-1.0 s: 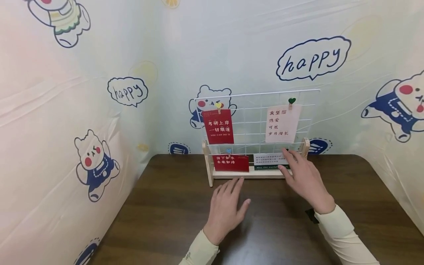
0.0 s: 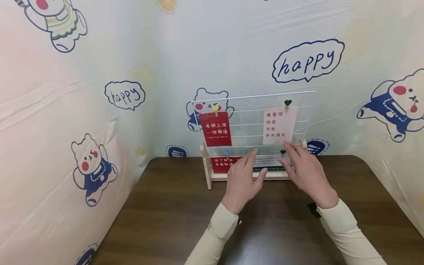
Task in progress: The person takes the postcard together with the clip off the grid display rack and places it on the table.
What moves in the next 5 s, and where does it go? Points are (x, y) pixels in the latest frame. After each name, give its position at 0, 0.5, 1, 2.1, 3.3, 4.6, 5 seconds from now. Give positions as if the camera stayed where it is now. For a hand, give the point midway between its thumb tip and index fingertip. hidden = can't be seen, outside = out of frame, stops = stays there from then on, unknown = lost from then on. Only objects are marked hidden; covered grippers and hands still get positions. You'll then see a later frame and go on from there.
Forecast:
left hand: (256, 160) (259, 152) (261, 143) (261, 133) (260, 126) stops
right hand: (277, 152) (277, 147) (278, 140) (280, 118) (281, 100) (283, 97) (284, 98)

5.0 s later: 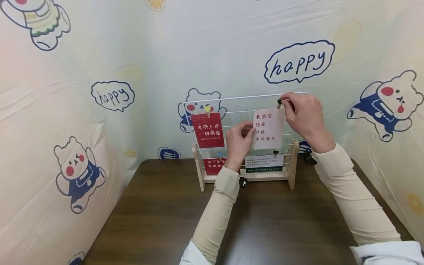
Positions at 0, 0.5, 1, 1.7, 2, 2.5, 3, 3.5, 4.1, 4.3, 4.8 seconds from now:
white postcard with red writing: (268, 129) (263, 136) (255, 149) (248, 162) (242, 166) (233, 175) (226, 183) (220, 188) (216, 196) (215, 198) (213, 202)
green heart clip: (280, 103) (281, 114) (278, 126) (273, 142) (268, 148) (266, 154) (265, 159) (264, 166) (263, 173) (261, 175) (256, 179)
left hand: (249, 126) (245, 134) (236, 145) (229, 158) (223, 162) (215, 170) (208, 178) (203, 183) (199, 190) (198, 193) (196, 198)
right hand: (277, 99) (279, 111) (274, 124) (269, 141) (264, 147) (262, 154) (261, 160) (259, 165) (257, 171) (257, 175) (251, 180)

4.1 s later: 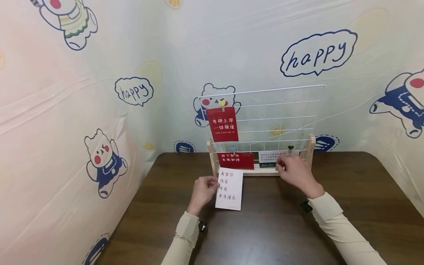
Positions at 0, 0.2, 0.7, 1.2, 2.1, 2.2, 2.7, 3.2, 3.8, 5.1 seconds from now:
white postcard with red writing: (229, 189) (228, 191) (226, 195) (224, 198) (223, 201) (223, 201) (222, 204) stops
green heart clip: (277, 169) (275, 170) (269, 174) (266, 180) (266, 182) (266, 182) hidden hidden hidden (266, 184)
left hand: (213, 183) (212, 185) (210, 190) (209, 193) (207, 198) (206, 199) (206, 203) (205, 204) (204, 204) (204, 173)
right hand: (271, 166) (270, 170) (265, 175) (261, 178) (261, 179) (261, 179) (260, 181) (260, 182) (260, 182) (246, 167)

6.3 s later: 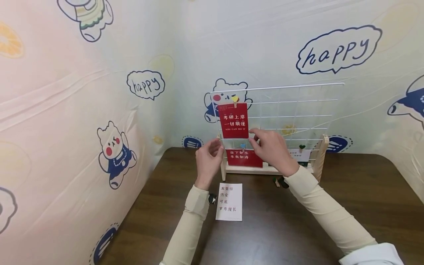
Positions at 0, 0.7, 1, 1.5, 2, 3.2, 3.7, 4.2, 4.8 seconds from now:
left hand: (216, 143) (216, 136) (216, 134) (216, 129) (216, 127) (216, 124) (216, 125) (216, 126) (218, 131)
right hand: (242, 137) (235, 125) (234, 120) (233, 109) (230, 102) (227, 98) (227, 98) (227, 96) (231, 93)

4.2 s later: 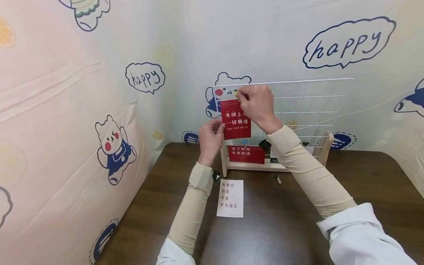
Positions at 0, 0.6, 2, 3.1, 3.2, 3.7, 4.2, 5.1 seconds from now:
red "You can do it" postcard: (236, 119) (238, 123) (250, 157) (255, 177) (255, 178) (257, 183) (258, 189) (260, 198)
yellow heart clip: (238, 95) (242, 90) (278, 130) (289, 156) (289, 157) (290, 167) (290, 174) (286, 176)
left hand: (218, 122) (220, 127) (231, 159) (237, 178) (237, 179) (239, 184) (240, 189) (240, 200)
right hand: (230, 91) (235, 88) (272, 129) (283, 155) (284, 157) (286, 167) (285, 172) (282, 175)

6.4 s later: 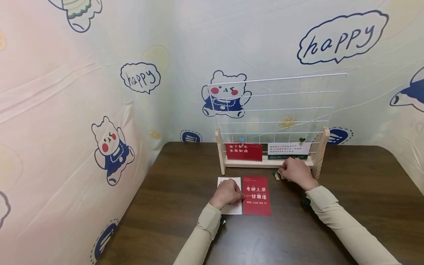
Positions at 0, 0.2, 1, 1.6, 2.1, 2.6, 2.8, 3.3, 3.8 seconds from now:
left hand: (236, 199) (236, 198) (234, 174) (229, 164) (224, 154) (227, 150) (227, 150) (227, 150) (224, 152)
right hand: (277, 173) (277, 174) (273, 166) (260, 156) (247, 148) (240, 143) (237, 141) stops

